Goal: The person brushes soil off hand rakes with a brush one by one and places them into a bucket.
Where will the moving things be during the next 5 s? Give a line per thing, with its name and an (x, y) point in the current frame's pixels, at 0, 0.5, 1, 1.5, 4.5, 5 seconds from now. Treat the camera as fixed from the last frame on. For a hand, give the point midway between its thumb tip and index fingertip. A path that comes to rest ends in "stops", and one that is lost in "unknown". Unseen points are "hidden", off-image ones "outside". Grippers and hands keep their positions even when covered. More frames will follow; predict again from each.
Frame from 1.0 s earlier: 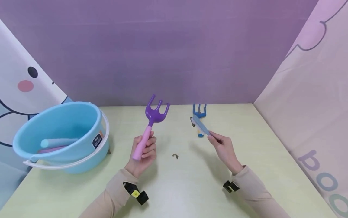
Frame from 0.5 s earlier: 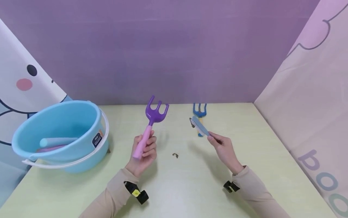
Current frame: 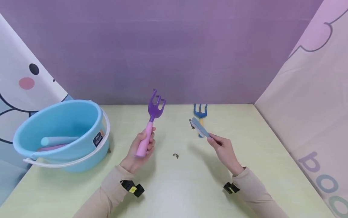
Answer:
purple hand rake with pink handle: (151, 122) (154, 126) (153, 131) (147, 134) hidden hidden
light blue cleaning brush: (206, 133) (205, 134) (203, 134) (202, 134) (199, 135) (199, 136)
left hand: (150, 131) (153, 137) (151, 143) (144, 144) unknown

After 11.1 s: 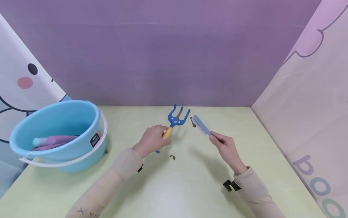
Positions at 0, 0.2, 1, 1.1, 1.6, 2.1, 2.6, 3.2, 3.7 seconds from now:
blue hand rake with yellow handle: hidden (169, 131) (171, 140) (171, 140) (170, 140) (168, 140) (168, 141) (168, 140) (166, 139)
light blue cleaning brush: hidden (205, 132) (198, 134) (198, 133) (193, 134) (188, 139) stops

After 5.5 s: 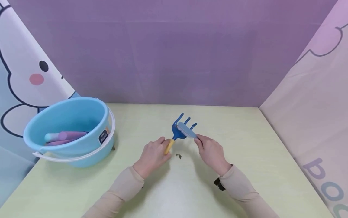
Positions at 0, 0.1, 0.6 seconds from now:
light blue cleaning brush: hidden (195, 136) (203, 132)

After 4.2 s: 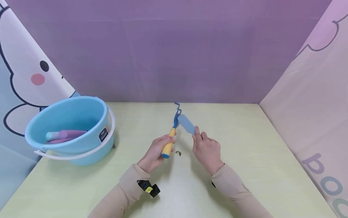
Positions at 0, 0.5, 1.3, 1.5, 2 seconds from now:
blue hand rake with yellow handle: (173, 128) (172, 129) (157, 122) (157, 124) (155, 129)
light blue cleaning brush: (193, 131) (196, 130) (206, 129) stops
left hand: (174, 137) (170, 135) (157, 130) (156, 131) (153, 136)
right hand: (194, 132) (196, 132) (206, 131) stops

